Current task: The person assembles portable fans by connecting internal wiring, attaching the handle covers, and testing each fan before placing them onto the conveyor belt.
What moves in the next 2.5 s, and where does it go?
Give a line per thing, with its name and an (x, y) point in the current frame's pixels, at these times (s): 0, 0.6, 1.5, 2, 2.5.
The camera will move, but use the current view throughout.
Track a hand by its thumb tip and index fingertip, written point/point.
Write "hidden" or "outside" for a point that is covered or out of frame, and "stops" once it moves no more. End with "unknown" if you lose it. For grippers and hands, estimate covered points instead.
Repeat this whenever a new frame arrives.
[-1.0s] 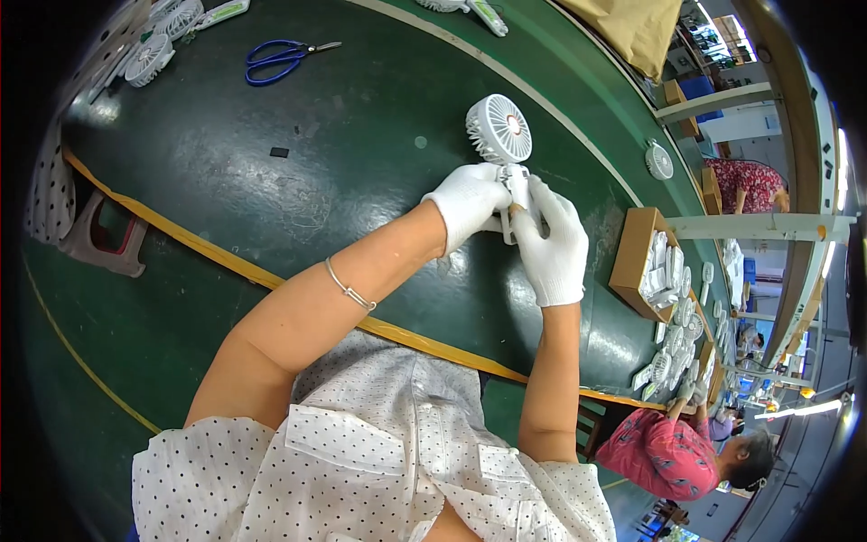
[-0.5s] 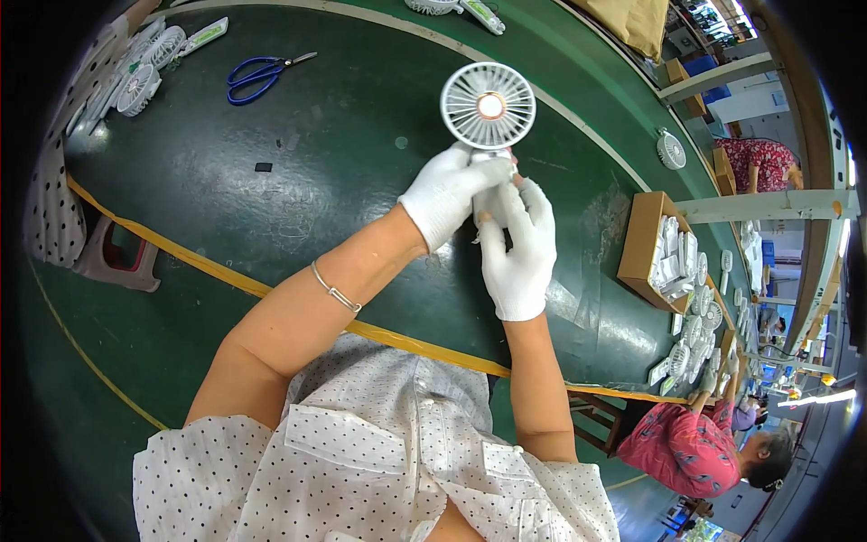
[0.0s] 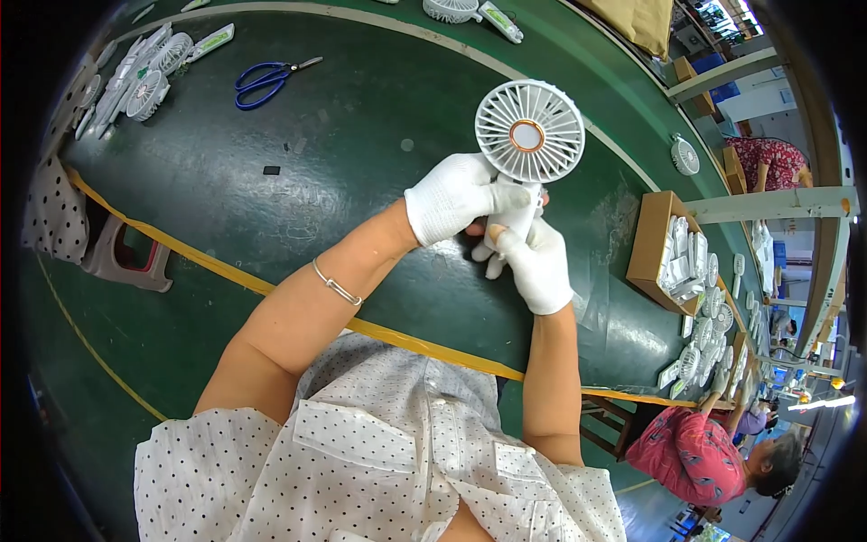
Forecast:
white handheld fan: (523, 167) (532, 151) (618, 100) (621, 107) (648, 117)
left hand: (531, 196)/(534, 186) (532, 186)/(542, 178) (513, 182)/(513, 177) stops
right hand: (497, 226)/(485, 230) (512, 210)/(493, 233) (600, 109)/(615, 99) (602, 134)/(596, 116) (572, 149)/(565, 131)

